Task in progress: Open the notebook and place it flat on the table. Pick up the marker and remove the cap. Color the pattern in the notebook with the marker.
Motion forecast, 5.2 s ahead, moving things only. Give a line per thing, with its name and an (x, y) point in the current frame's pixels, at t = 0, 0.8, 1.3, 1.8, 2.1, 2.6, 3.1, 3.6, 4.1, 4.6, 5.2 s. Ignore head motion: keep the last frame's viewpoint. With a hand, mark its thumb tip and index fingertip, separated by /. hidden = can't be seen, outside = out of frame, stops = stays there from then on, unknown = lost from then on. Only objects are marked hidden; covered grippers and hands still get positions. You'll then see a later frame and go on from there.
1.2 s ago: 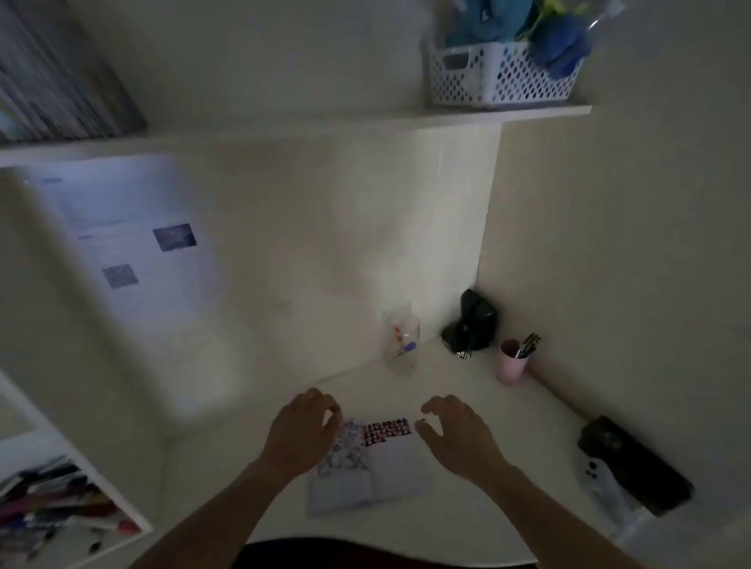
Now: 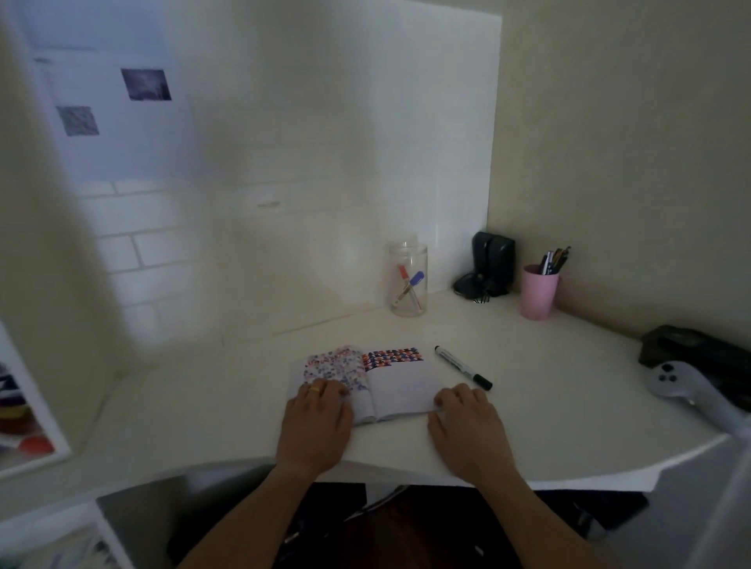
black whiteboard marker with white barrel: (461, 367) (440, 351) (396, 324) (402, 326) (406, 326) (427, 309) (448, 304) (422, 338) stops
black marker cap: (482, 382) (438, 365) (415, 356) (375, 345) (378, 338) (377, 345) (376, 353) (371, 353) stops
left hand: (344, 407)/(340, 402) (368, 344)/(364, 346) (371, 351)/(381, 354) (383, 344)/(376, 341) (380, 340)/(377, 336) (365, 326)/(361, 336) (379, 353)/(390, 347) (375, 353)/(387, 346) (374, 355)/(383, 352) stops
right hand: (434, 412)/(439, 408) (443, 355)/(437, 336) (401, 325)/(397, 302) (395, 325)/(395, 330) (396, 325)/(390, 331) (419, 309)/(412, 314) (437, 302)/(431, 303) (402, 352)/(403, 350) stops

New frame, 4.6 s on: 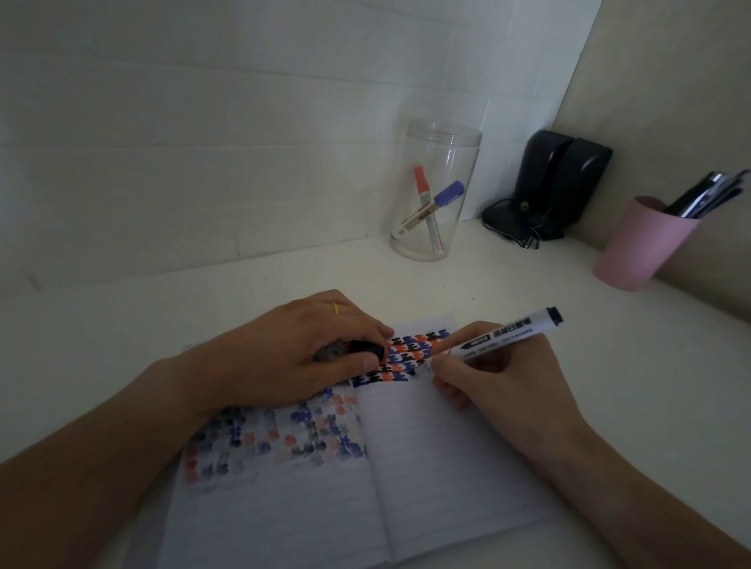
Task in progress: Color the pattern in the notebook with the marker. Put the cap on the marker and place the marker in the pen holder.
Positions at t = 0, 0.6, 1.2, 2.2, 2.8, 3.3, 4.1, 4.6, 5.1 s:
black whiteboard marker with white barrel: (490, 340) (488, 341) (494, 338) (497, 321) (471, 323) (468, 321) (469, 328) (476, 316) (468, 252)
black marker cap: (366, 350) (366, 350) (366, 349) (368, 331) (381, 328) (389, 326) (397, 341) (397, 329) (415, 294)
left hand: (378, 357)/(394, 348) (378, 357)/(393, 349) (378, 356)/(394, 347) (381, 347)/(384, 316) (390, 343)/(383, 318) (401, 338)/(392, 314) (411, 350)/(397, 333) (416, 344)/(406, 320) (385, 316)/(380, 314)
right hand: (437, 360)/(436, 360) (432, 362)/(434, 360) (436, 365)/(439, 362) (470, 320)/(456, 314) (450, 326)/(443, 319) (461, 333)/(437, 314) (464, 330)/(434, 325) (465, 326)/(440, 312) (468, 237)/(536, 187)

